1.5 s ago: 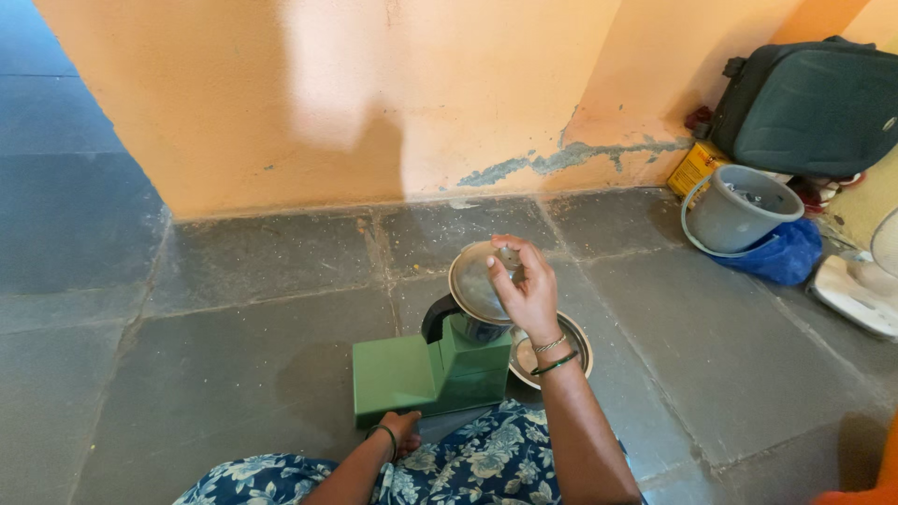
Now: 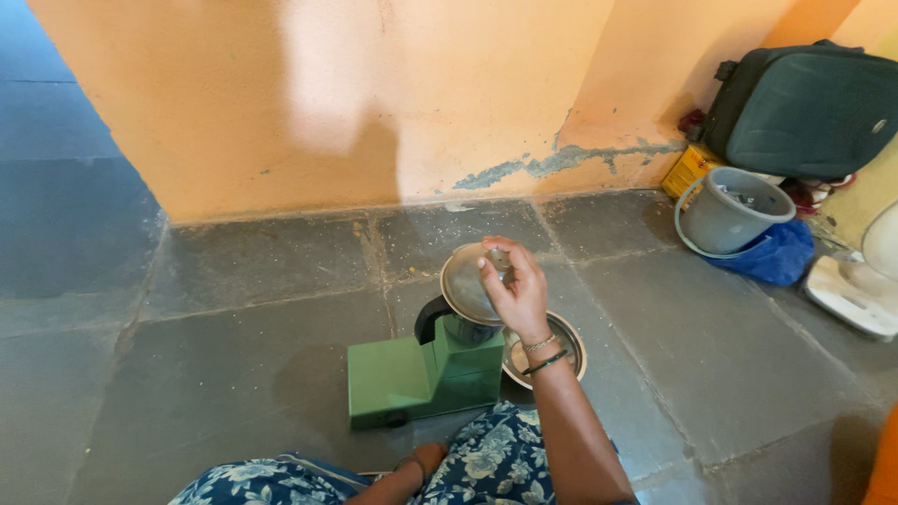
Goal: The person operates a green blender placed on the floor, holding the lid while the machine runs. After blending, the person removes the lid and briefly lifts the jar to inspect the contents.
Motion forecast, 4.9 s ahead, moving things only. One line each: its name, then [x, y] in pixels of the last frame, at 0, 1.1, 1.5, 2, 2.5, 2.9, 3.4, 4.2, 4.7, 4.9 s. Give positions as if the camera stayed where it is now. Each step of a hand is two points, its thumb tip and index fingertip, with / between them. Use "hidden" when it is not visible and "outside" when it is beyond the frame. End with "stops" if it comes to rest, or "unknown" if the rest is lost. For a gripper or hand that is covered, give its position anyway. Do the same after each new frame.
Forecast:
left hand: [464, 463]/[454, 446] [506, 455]/[502, 443] [506, 453]/[502, 444] [506, 461]/[502, 454] [504, 462]/[503, 450] [506, 456]/[504, 450] [416, 425]/[386, 446] [412, 408]/[401, 426] stops

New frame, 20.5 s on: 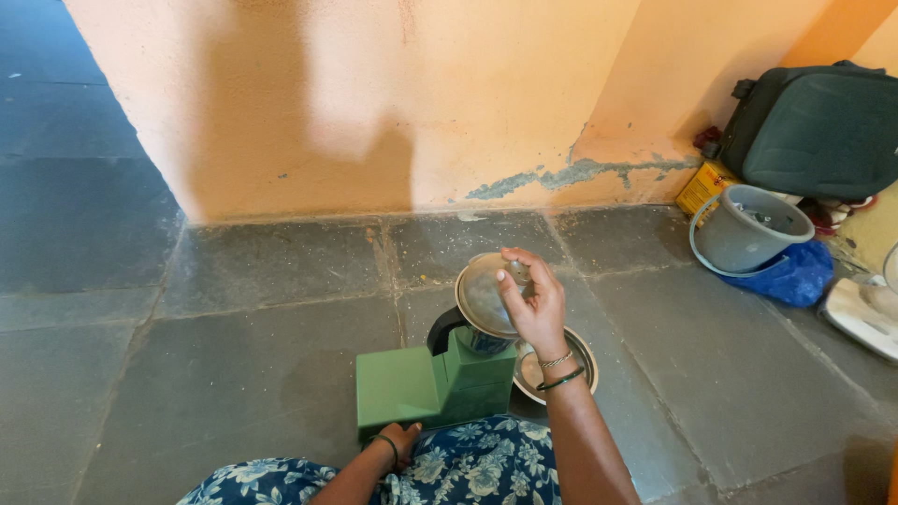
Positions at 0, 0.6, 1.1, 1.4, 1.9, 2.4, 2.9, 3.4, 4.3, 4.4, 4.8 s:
left hand: [423, 419]/[412, 445] [422, 420]/[413, 447] [428, 428]/[414, 449] [424, 421]/[413, 449] [423, 420]/[413, 451] [425, 420]/[414, 452] [424, 419]/[415, 449] [426, 424]/[408, 445] [422, 444]/[404, 448] [421, 444]/[402, 450] [427, 430]/[405, 448]

